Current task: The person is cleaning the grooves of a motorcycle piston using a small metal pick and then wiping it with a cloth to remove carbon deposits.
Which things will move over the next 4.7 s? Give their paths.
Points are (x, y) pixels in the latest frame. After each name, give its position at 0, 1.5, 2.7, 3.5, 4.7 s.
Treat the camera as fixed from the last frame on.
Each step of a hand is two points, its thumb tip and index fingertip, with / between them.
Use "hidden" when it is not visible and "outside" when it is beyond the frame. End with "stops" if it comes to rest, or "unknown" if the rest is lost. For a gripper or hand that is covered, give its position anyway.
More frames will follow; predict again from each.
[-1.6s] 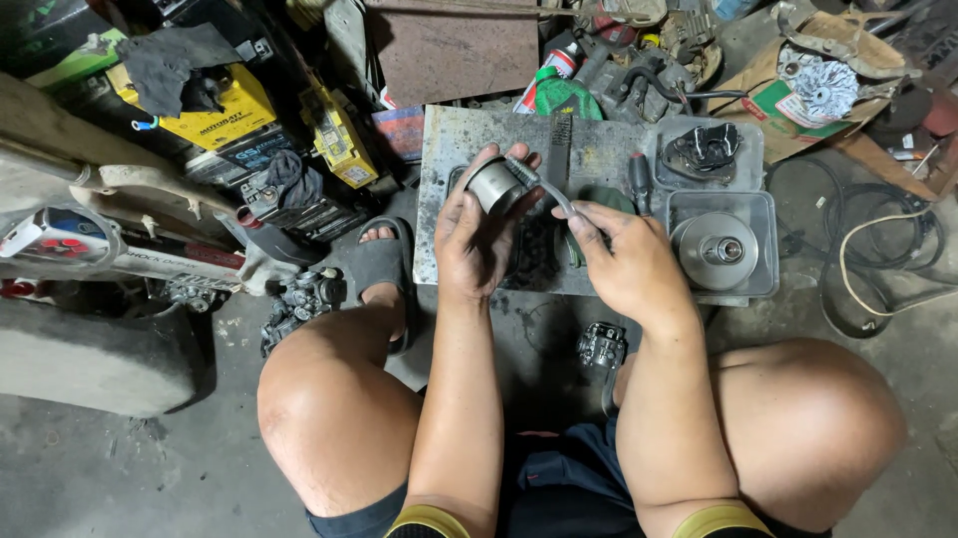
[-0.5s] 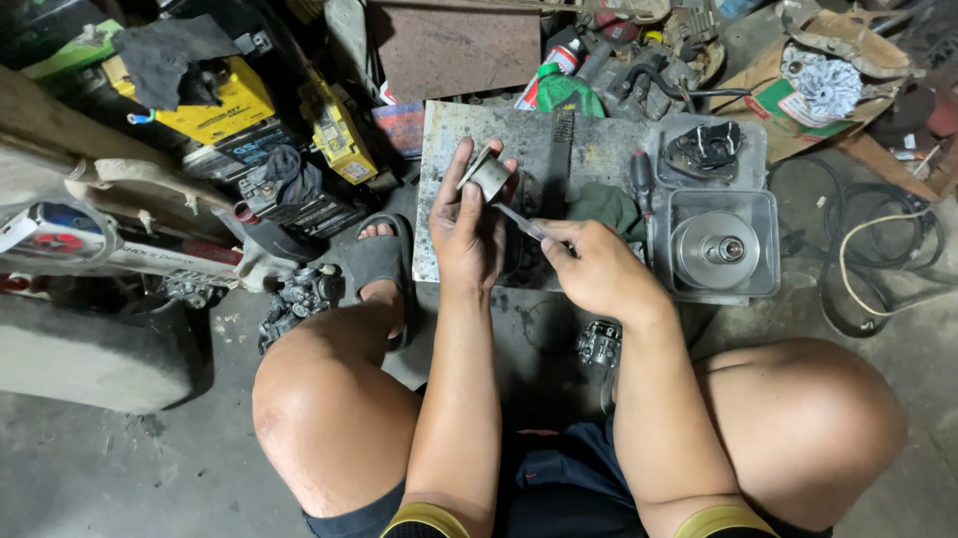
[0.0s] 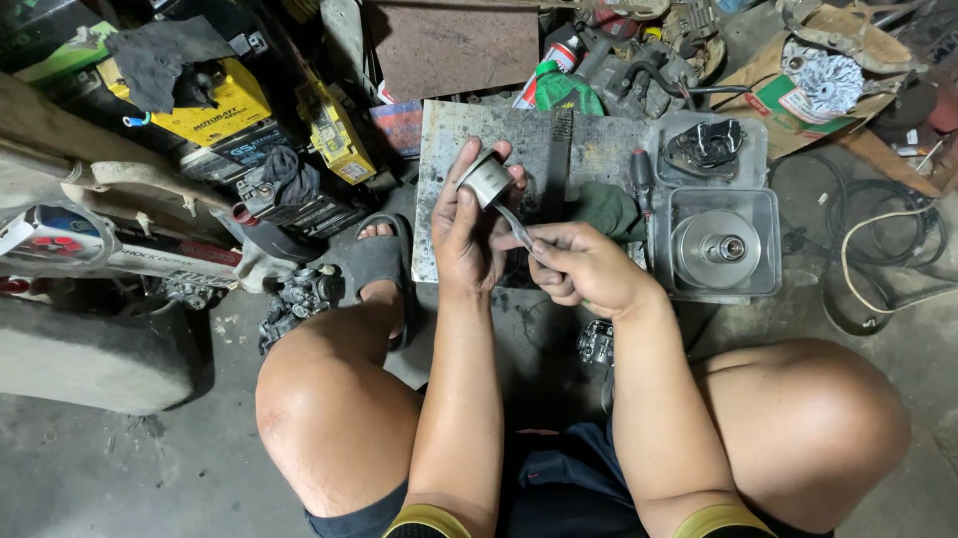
flanged metal sleeve: (486, 179) (508, 174) (488, 176) (505, 173) (504, 177)
grimy cleaning toothbrush: (519, 232) (602, 157) (536, 222) (561, 196) (543, 213)
left hand: (465, 191)/(471, 144) (514, 197)/(470, 135) (475, 188)/(462, 141) (503, 178)/(464, 147) (486, 181)/(468, 145)
right hand: (534, 245)/(504, 242) (602, 194)/(584, 185) (562, 234)/(539, 257) (575, 215)/(574, 198) (561, 220)/(542, 239)

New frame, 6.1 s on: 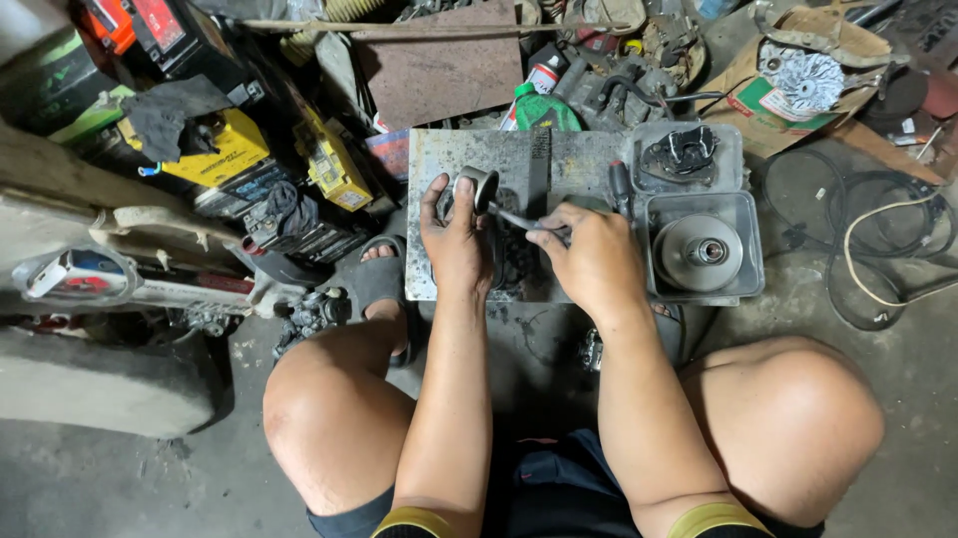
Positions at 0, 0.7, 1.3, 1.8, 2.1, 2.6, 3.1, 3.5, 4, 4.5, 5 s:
flanged metal sleeve: (474, 191) (465, 189) (480, 196) (457, 186) (451, 182) (462, 197) (476, 195) (514, 197) (554, 208) (563, 187) (584, 173)
grimy cleaning toothbrush: (530, 226) (517, 225) (519, 237) (540, 235) (525, 243) (519, 247) (489, 237) stops
dark green cloth: (584, 206) (584, 206) (584, 206) (584, 206) (584, 206) (584, 206) (584, 206) (577, 230) (595, 235) (592, 224) (604, 215)
left hand: (466, 179)/(446, 176) (443, 187)/(434, 167) (465, 196)/(436, 156) (442, 191)/(414, 156) (421, 186)/(416, 159) (420, 191)/(445, 153) (447, 191)/(457, 165) (496, 194)/(494, 174) (545, 202)/(542, 175) (546, 178)/(543, 168) (562, 160)/(558, 147)
right hand: (543, 241)/(544, 232) (541, 242)/(539, 239) (537, 251)/(533, 258) (565, 251)/(561, 243) (537, 249)/(536, 240) (546, 246)/(543, 231) (564, 220)/(593, 203) (585, 220)/(613, 215) (634, 168)/(617, 180) (624, 203)/(640, 147) (614, 211)/(620, 190)

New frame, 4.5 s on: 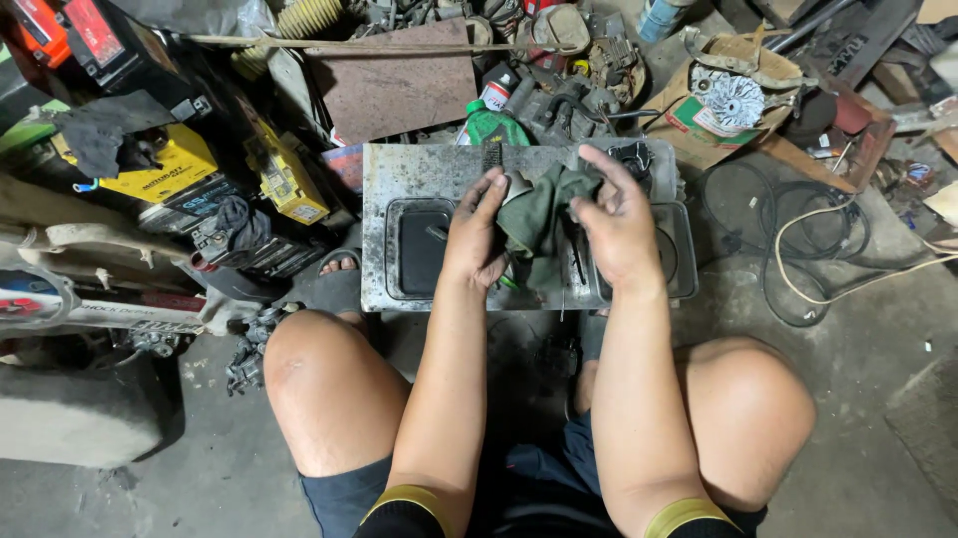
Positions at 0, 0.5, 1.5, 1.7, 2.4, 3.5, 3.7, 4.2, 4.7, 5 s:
flanged metal sleeve: (515, 188) (533, 173) (497, 165) (522, 184) (541, 199) (544, 205) (540, 205) (539, 201) (549, 214) (539, 202)
dark green cloth: (539, 217) (547, 206) (559, 231) (566, 222) (583, 222) (567, 215) (550, 208) (557, 219) (572, 240) (550, 213)
left hand: (499, 180)/(497, 172) (512, 161)/(509, 151) (503, 164)/(478, 147) (526, 188)/(498, 143) (545, 209)/(528, 163) (530, 186)/(518, 180) (532, 186)/(519, 188) (554, 207)/(537, 168) (577, 239)/(557, 183) (544, 217)/(529, 183)
right hand: (570, 202)/(581, 150) (560, 207)/(565, 189) (590, 174)/(586, 201) (606, 171)/(595, 192) (626, 170)/(603, 204) (593, 184)/(597, 183) (552, 209)/(552, 190) (549, 208)/(567, 189) (566, 192)/(587, 189) (538, 231)/(541, 185)

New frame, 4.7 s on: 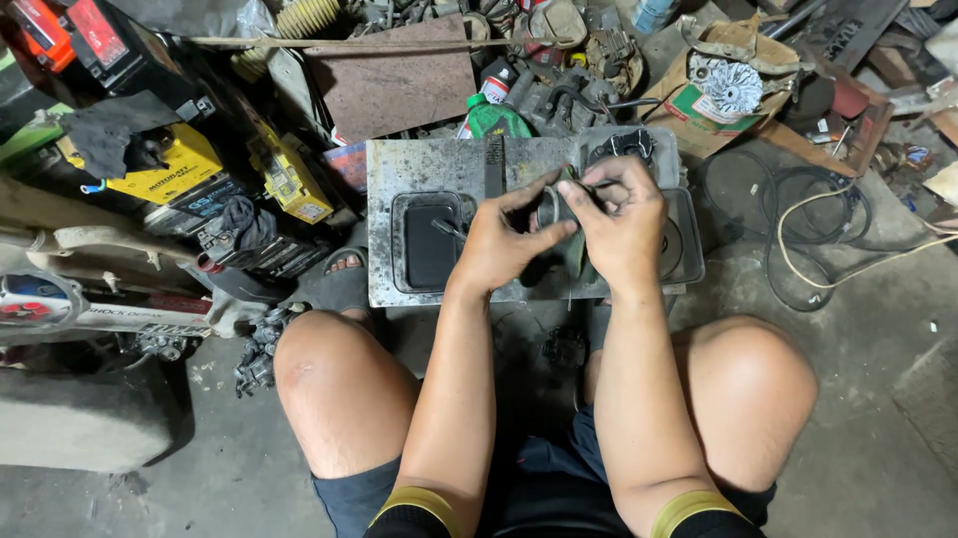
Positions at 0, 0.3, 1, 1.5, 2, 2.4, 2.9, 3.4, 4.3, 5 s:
flanged metal sleeve: (551, 208) (541, 196) (518, 200) (527, 195) (527, 196) (524, 189) (536, 209) (509, 210) (504, 185) (504, 192)
dark green cloth: (576, 232) (555, 205) (532, 215) (543, 223) (555, 207) (559, 205) (566, 230) (551, 223) (528, 239) (525, 259)
left hand: (579, 231)/(558, 176) (546, 210)/(530, 177) (522, 209)/(510, 185) (540, 222)/(519, 175) (552, 223)/(518, 160) (547, 216)/(511, 146) (559, 237)/(526, 178) (540, 239)/(515, 179) (524, 212)/(483, 160) (516, 217)/(464, 147)
right hand: (567, 186)/(588, 182) (540, 225)/(543, 178) (522, 224)/(521, 191) (538, 203)/(535, 180) (555, 185)/(554, 177) (552, 188)/(555, 171) (559, 195)/(556, 173) (545, 199)/(563, 179) (512, 242)/(517, 199) (527, 243)/(520, 231)

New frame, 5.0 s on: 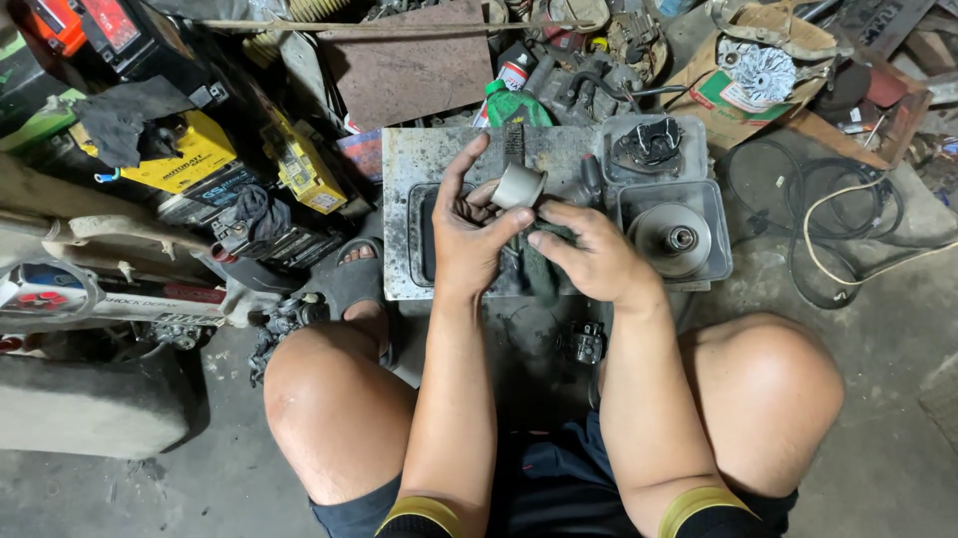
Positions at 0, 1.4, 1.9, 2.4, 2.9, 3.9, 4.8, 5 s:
flanged metal sleeve: (518, 188) (536, 183) (523, 171) (519, 169) (530, 187) (520, 177) (545, 187) (548, 179)
dark green cloth: (539, 257) (547, 276) (535, 253) (540, 225) (535, 251) (538, 226) (542, 252) (536, 237)
left hand: (531, 215)/(477, 140) (536, 214)/(491, 129) (525, 204)/(474, 121) (544, 185)/(487, 166) (512, 195)/(486, 129) (512, 164)/(481, 150) (540, 194)/(526, 160) (547, 191)/(528, 166)
right hand: (541, 240)/(534, 228) (570, 233)/(541, 215) (529, 233)/(523, 220) (539, 216)/(537, 206) (523, 233)/(538, 236) (512, 230)/(513, 204) (537, 222)/(531, 218) (537, 214)/(527, 205)

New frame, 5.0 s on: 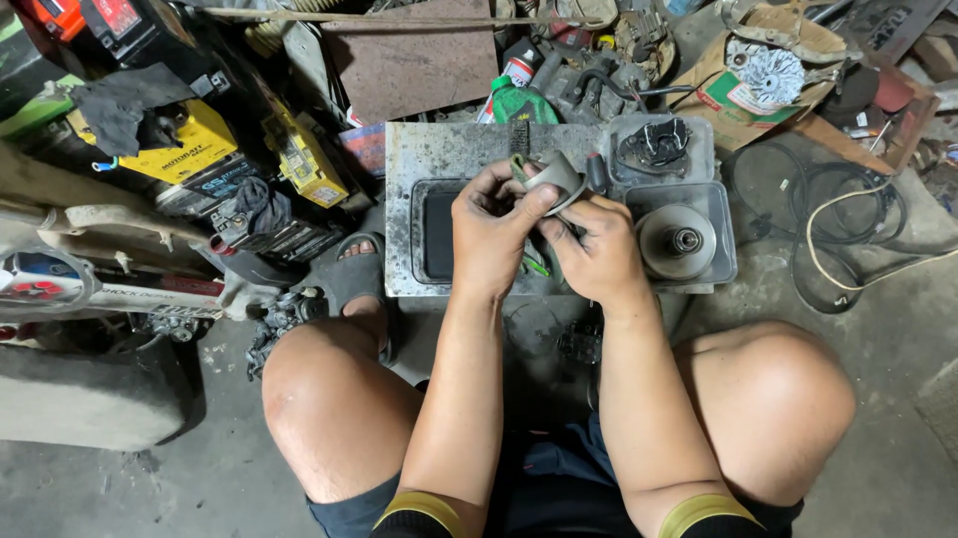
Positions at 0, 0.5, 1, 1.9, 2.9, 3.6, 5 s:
flanged metal sleeve: (555, 181) (535, 174) (500, 157) (513, 156) (550, 201) hidden (550, 199)
dark green cloth: (542, 239) (530, 237) (531, 218) (541, 229) (568, 236) (545, 209) (571, 232)
left hand: (554, 193)/(535, 167) (523, 184)/(519, 164) (489, 162)/(498, 169) (496, 163)/(491, 159) (570, 217)/(548, 174) (512, 203)/(506, 175) (560, 227)/(514, 182)
right hand: (543, 216)/(533, 206) (539, 214)/(527, 224) (551, 193)/(530, 166) (549, 184)/(541, 162) (564, 180)/(574, 170) (577, 199)/(569, 155) (564, 193)/(565, 184)

